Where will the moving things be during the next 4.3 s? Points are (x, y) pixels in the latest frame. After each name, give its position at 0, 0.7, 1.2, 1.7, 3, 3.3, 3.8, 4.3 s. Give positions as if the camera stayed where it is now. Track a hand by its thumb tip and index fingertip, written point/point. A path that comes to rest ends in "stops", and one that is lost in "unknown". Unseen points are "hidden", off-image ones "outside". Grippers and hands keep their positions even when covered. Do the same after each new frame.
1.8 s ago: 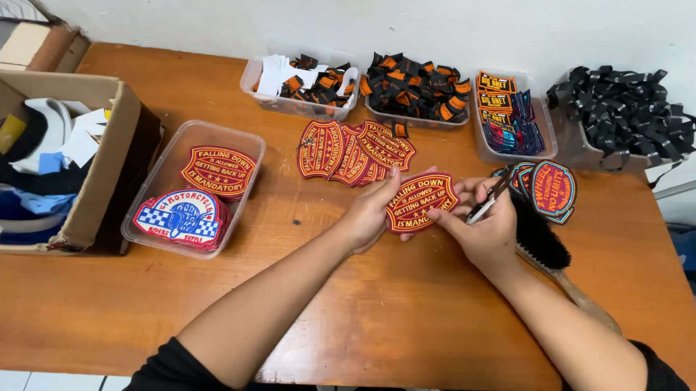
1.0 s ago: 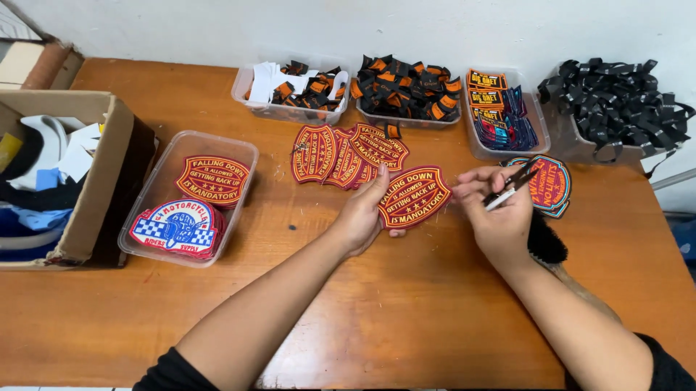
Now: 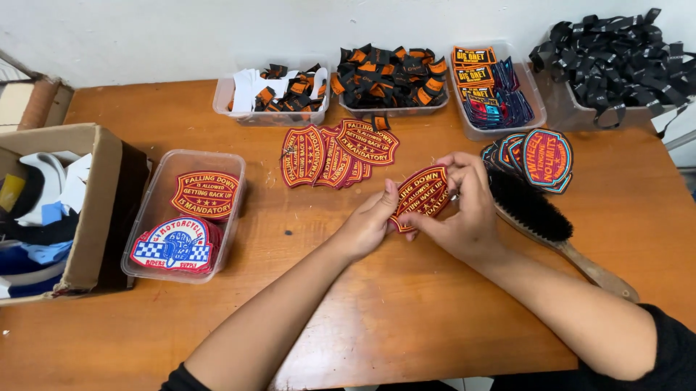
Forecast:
red shield-shaped patch with yellow lettering: (421, 198) (411, 185) (407, 183) stops
thread snips with black blades and white handle: (455, 197) (513, 168) (448, 181) (431, 193) (426, 201) (433, 196) (430, 203) (427, 201)
left hand: (393, 184)/(426, 199) (379, 162)/(421, 183) (377, 164)/(414, 174) (374, 166)/(411, 168) stops
right hand: (398, 212)/(453, 196) (478, 159)/(500, 168) (448, 184)/(441, 184) (419, 195)/(428, 187) (413, 204)/(418, 192) (408, 203)/(414, 191) stops

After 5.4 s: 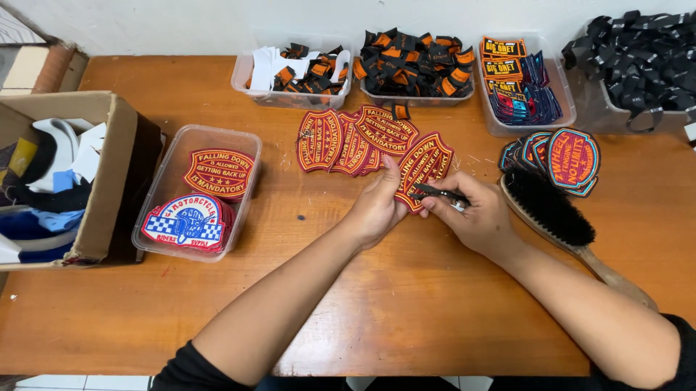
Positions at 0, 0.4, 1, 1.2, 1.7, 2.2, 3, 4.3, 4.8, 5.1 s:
thread snips with black blades and white handle: (442, 195) (443, 194) (445, 195) (445, 196) (437, 198) (443, 199) (439, 200) (444, 198) (438, 217) (481, 176)
left hand: (390, 158)/(431, 163) (385, 159)/(426, 155) (387, 158)/(427, 156) (388, 157)/(428, 157) (391, 158)/(431, 162) (392, 158)/(431, 163) (389, 156)/(428, 158) (390, 156)/(430, 160) (389, 150)/(431, 154) (401, 158)/(442, 185)
right hand: (417, 199)/(422, 187) (423, 196)/(426, 184) (434, 190)/(435, 188) (433, 191)/(434, 188) (432, 195)/(430, 193) (431, 196)/(431, 195) (427, 196)/(429, 196) (429, 193)/(431, 195) (422, 216)/(425, 210) (432, 207)/(475, 163)

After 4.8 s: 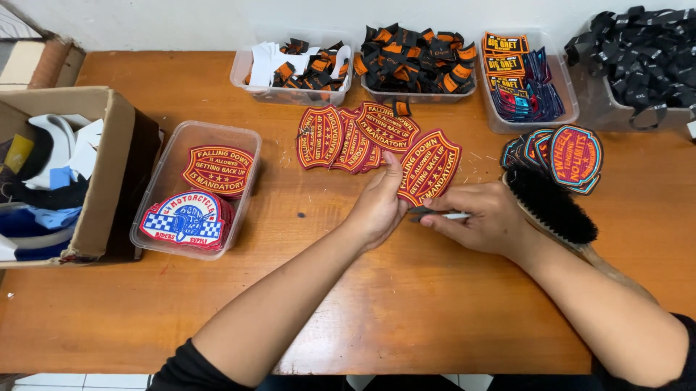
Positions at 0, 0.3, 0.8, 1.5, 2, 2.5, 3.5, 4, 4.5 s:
red shield-shaped patch with yellow lettering: (430, 168) (438, 171) (443, 178) (413, 160) (415, 163) stops
thread snips with black blades and white handle: (439, 215) (483, 174) (488, 166) (473, 176) (468, 181) (466, 184) (464, 186) (462, 181) (465, 187)
left hand: (391, 147)/(433, 152) (402, 155)/(444, 183) (411, 165)/(437, 194) (417, 167)/(417, 171) (425, 177)/(419, 175) (426, 182)/(418, 180) (424, 182)/(416, 181) (422, 176)/(418, 172) (425, 183)/(421, 179)
right hand: (424, 214)/(427, 208) (434, 204)/(477, 161) (456, 172)/(467, 157) (455, 170)/(456, 150) (452, 178)/(448, 163) (452, 178)/(446, 163) (449, 181)/(444, 168) (446, 177)/(444, 161) (445, 183)/(447, 173)

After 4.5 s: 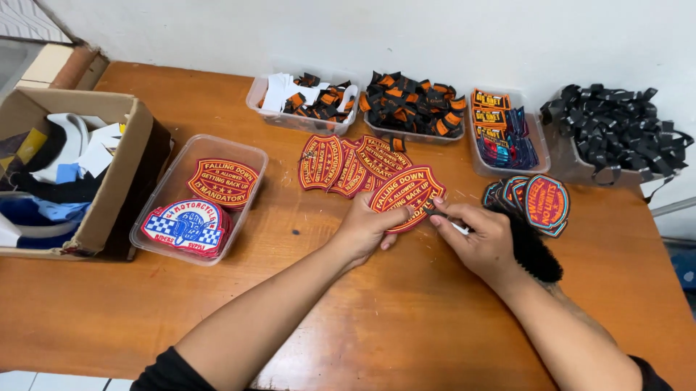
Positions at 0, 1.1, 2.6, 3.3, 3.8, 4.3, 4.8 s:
right hand: (431, 215)/(433, 207) (433, 213)/(435, 216) stops

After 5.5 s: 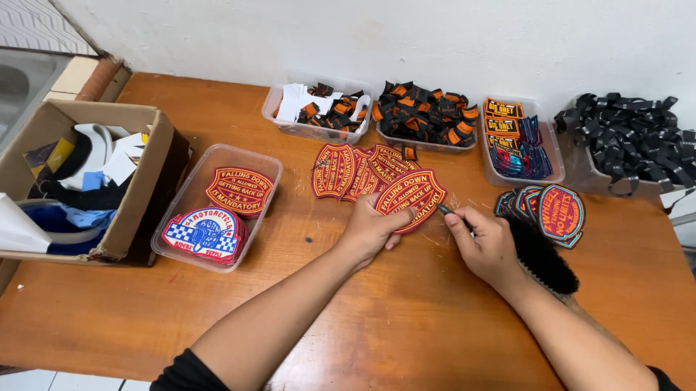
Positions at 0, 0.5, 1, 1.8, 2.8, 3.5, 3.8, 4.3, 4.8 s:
red shield-shaped patch with yellow lettering: (410, 200) (410, 202) (408, 200) (417, 195) (422, 195) (418, 190) (419, 191) (427, 198) (418, 189)
thread snips with black blades and white handle: (456, 218) (457, 217) (461, 211) (449, 224) (440, 228) (445, 225) (445, 226) (454, 222) (451, 226)
left hand: (416, 214)/(411, 211) (417, 216)/(411, 211) (411, 205)/(405, 209) (411, 190)/(409, 214) (408, 193)/(417, 226) (410, 191)/(429, 223) (411, 194)/(427, 226) (419, 203)/(427, 239) (411, 194)/(419, 240)
right hand: (452, 215)/(448, 226) (450, 214)/(452, 219) (454, 211)/(455, 215) (439, 225)/(446, 227) (433, 230)/(441, 231) (436, 226)/(440, 229) (435, 225)/(440, 227) (446, 221)/(448, 228) (438, 225)/(446, 227)

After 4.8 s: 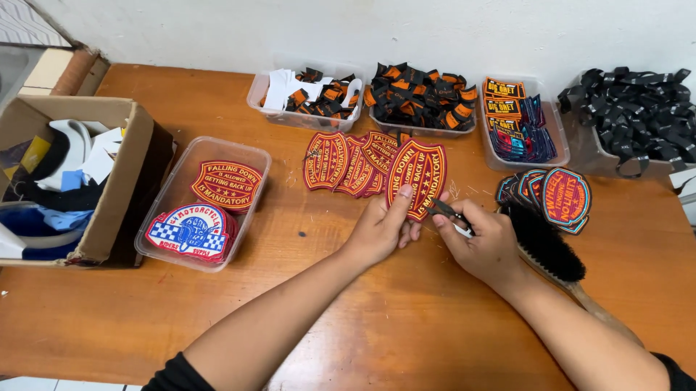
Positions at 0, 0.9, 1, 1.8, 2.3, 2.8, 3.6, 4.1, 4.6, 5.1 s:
red shield-shaped patch with yellow lettering: (416, 179) (417, 180) (416, 180) (416, 181) (414, 180) (416, 182) (437, 202) (436, 210) (431, 206) (427, 206)
thread snips with black blades and white handle: (452, 216) (446, 218) (449, 216) (444, 218) (443, 218) (445, 220) (496, 204) (514, 198) (497, 205) (490, 207)
left hand: (409, 185)/(419, 232) (410, 181)/(420, 234) (408, 181)/(419, 232) (413, 176)/(424, 241) (413, 176)/(424, 240) (417, 178)/(424, 240) (426, 199)/(419, 248) (442, 235)/(437, 233) (403, 186)/(416, 222) (429, 210)/(424, 194)
right hand: (438, 216)/(447, 218) (439, 216)/(436, 225) (439, 213)/(438, 219) (435, 213)/(435, 220) (434, 215)/(437, 223) (432, 215)/(437, 223) (428, 228)/(490, 199) (468, 192)/(498, 200) (463, 201)/(477, 214) (457, 200)/(475, 216)

